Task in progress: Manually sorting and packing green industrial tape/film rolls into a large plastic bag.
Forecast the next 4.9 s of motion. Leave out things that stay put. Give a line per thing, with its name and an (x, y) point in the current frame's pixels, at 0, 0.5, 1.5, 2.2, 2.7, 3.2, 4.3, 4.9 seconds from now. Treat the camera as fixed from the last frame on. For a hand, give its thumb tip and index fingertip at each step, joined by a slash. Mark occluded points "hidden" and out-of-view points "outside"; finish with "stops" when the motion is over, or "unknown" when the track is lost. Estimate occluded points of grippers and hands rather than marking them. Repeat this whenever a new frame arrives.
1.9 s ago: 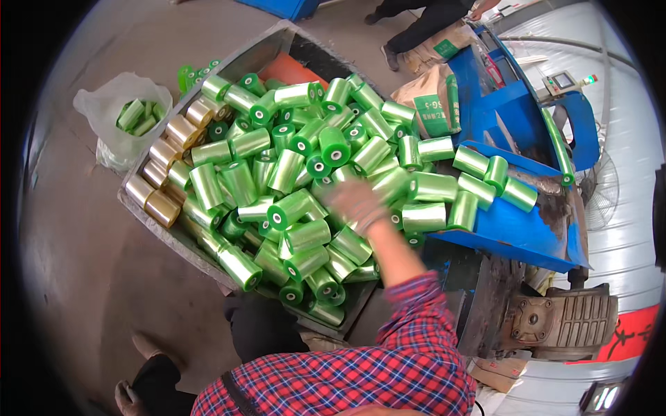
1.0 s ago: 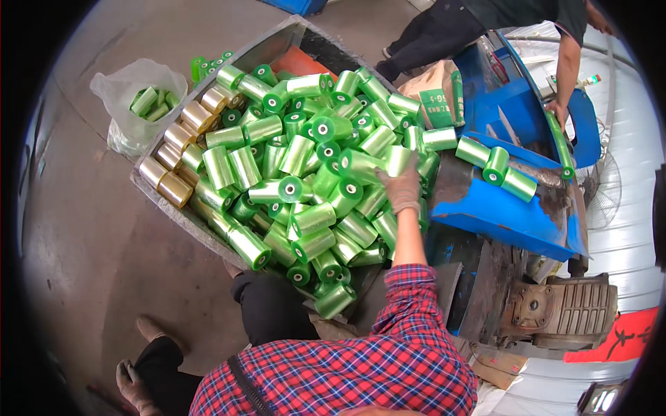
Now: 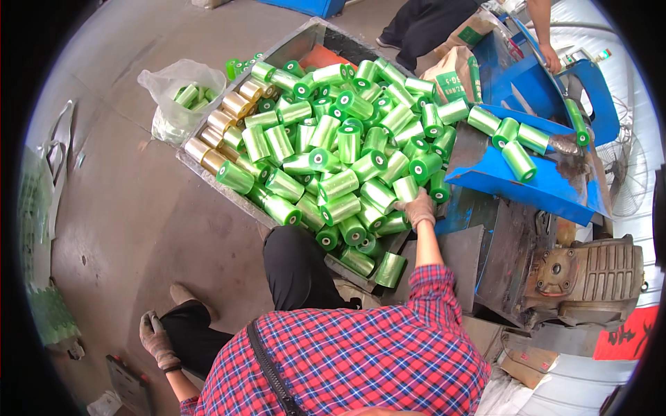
green film roll: (406, 189) (253, 176) stops
green film roll: (484, 121) (484, 121) (484, 121) (484, 121) (481, 119) (358, 101) hidden hidden
green film roll: (533, 138) (533, 138) (533, 138) (533, 138) (533, 138) (533, 138) (254, 128) (249, 143)
left hand: (149, 315)/(149, 313) (151, 330)/(149, 326) (151, 333)/(151, 330) (150, 332)/(151, 332) (149, 321)/(150, 321) (151, 313)/(150, 312) (152, 327)/(151, 326) (158, 351)/(158, 349)
right hand: (394, 205)/(412, 190) (289, 194)/(301, 177) (363, 204)/(365, 200) (379, 166)/(409, 166) (467, 114)/(480, 100) (351, 108)/(359, 111) (255, 135)/(262, 111) (399, 147)/(418, 134)

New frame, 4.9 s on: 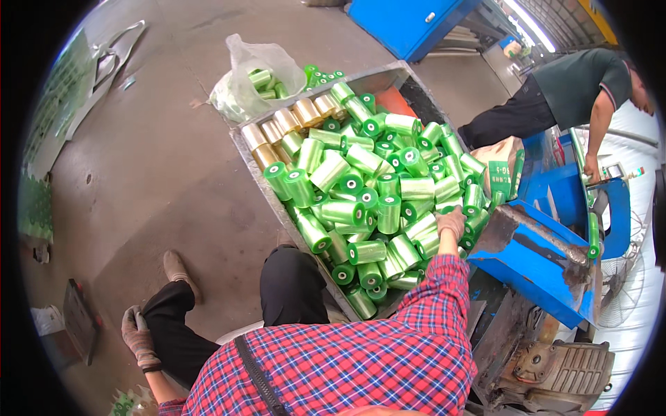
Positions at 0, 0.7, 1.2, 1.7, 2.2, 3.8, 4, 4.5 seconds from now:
large translucent plastic bag: hidden hidden hidden hidden hidden (165, 306) (180, 304) (196, 330)
left hand: (135, 311)/(135, 309) (144, 355)/(140, 351) outside outside outside (167, 226)/(176, 221) (155, 227)/(168, 224) (150, 227)/(166, 238)
right hand: (438, 214)/(457, 208) (230, 171)/(235, 149) (278, 181)/(285, 170) (328, 196)/(338, 179) (349, 195)/(359, 178) (180, 261)/(198, 260) (186, 258)/(191, 257) (173, 246)/(176, 246)

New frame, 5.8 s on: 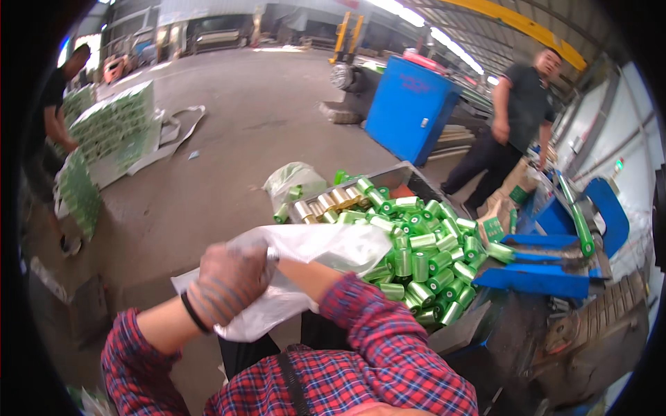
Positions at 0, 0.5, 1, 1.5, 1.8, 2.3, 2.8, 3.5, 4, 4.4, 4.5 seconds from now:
large translucent plastic bag: (297, 270) (273, 273) (287, 294) (282, 285) (283, 287) (264, 312) (284, 316) (268, 291) (259, 287) (254, 296) (254, 298)
green film roll: (337, 244) (337, 244) (337, 244) (337, 244) (337, 244) (337, 244) (337, 244) (338, 246) (338, 248) (293, 268) (264, 298)
left hand: (265, 266)/(256, 255) (218, 310)/(225, 286) (241, 321)/(240, 305) (263, 304)/(262, 298) (250, 314)/(248, 309) (258, 320)/(257, 316) (269, 303)/(272, 296) (217, 307)/(214, 298) (213, 297)/(215, 276) (217, 303)/(219, 275) (218, 302)/(220, 275)
right hand: (261, 265)/(260, 255) (283, 286)/(283, 278) (286, 295)/(286, 288) (269, 312)/(267, 306) (286, 282)/(286, 277) (294, 275)/(296, 273) (270, 269)/(270, 270) (334, 246)/(339, 231) (332, 247)/(338, 231) (290, 256)/(289, 267) (259, 292)/(267, 302)

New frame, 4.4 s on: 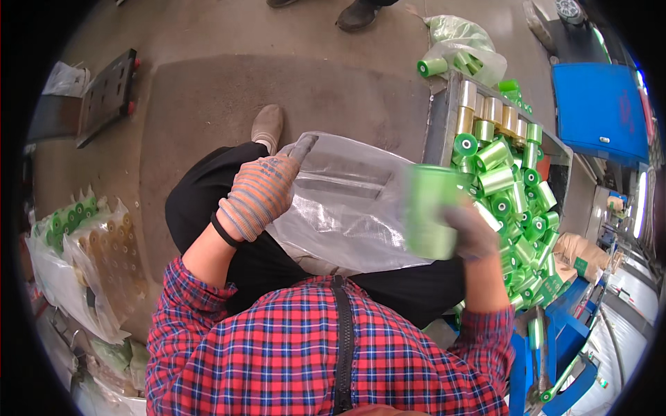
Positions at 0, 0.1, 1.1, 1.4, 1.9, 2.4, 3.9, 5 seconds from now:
large translucent plastic bag: (349, 206) (347, 213) (375, 178) (373, 189) (368, 183) (389, 182) (336, 177) (334, 191)
green film roll: (464, 151) (464, 151) (459, 151) (520, 182) (323, 174) (314, 174) stops
green film roll: (432, 211) (356, 196) (296, 174) stops
left hand: (280, 179)/(309, 133) (283, 179)/(311, 134) (293, 151)/(306, 140) (288, 161)/(301, 149) (270, 183)/(294, 151) (339, 195)/(359, 182) (357, 206)/(354, 194) (353, 177)/(331, 166)
right hand: (448, 207)/(423, 191) (358, 197)/(354, 199) (455, 159)/(463, 131) (533, 192)/(512, 176) (310, 175)/(334, 177) (474, 118)/(482, 119) (421, 220)/(429, 231) (443, 202)/(448, 206)

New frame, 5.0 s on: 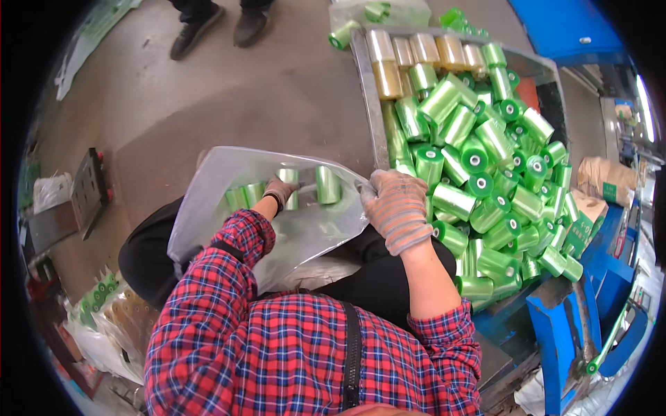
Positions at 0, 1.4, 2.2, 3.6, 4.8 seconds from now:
large translucent plastic bag: (268, 213) (281, 204) (285, 209) (281, 207) (290, 203)
green film roll: (288, 187) hidden (276, 197) stops
green film roll: hidden (278, 192) (305, 191) stops
green film roll: hidden hidden hidden (413, 178) (288, 197)
left hand: (302, 185)/(282, 181) (203, 204)/(203, 199) (214, 258)/(222, 210) (306, 301)/(296, 241) (283, 254)/(273, 249)
right hand: (366, 191)/(379, 191) (261, 194)/(295, 179) (356, 212)/(340, 157) (424, 175)/(420, 182) (414, 154)/(442, 140)

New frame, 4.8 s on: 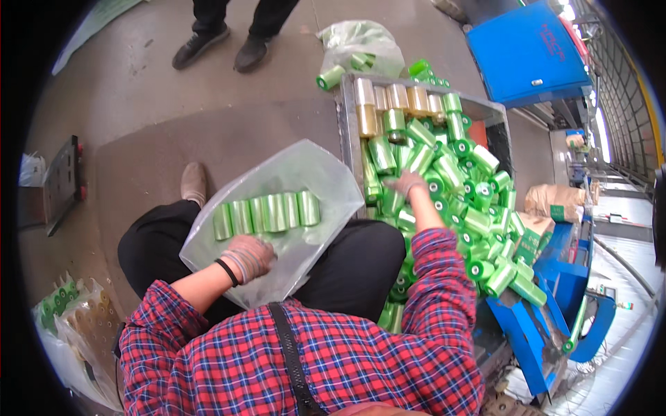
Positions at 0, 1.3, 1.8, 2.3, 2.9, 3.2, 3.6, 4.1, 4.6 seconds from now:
large translucent plastic bag: (273, 222) (272, 232) (273, 220) (273, 220) (273, 220) (273, 220) (274, 219) (274, 208) (260, 221)
green film roll: hidden hidden hidden hidden (378, 180) (441, 208) (253, 216) stops
left hand: (276, 261)/(263, 258) (188, 209)/(197, 195) (219, 195)/(236, 180) (192, 189)/(197, 167) (193, 165)/(197, 145) (196, 204)/(203, 189) (201, 209)/(209, 197) (202, 258)/(208, 200) (233, 222)/(229, 196)
right hand: (384, 182)/(406, 172) (230, 209)/(243, 212) (363, 189)/(374, 194) (394, 190)/(392, 188) (394, 161)/(383, 162) (464, 206)/(433, 185) (240, 213)/(266, 204) (349, 231)/(344, 188) (310, 218)/(324, 205)

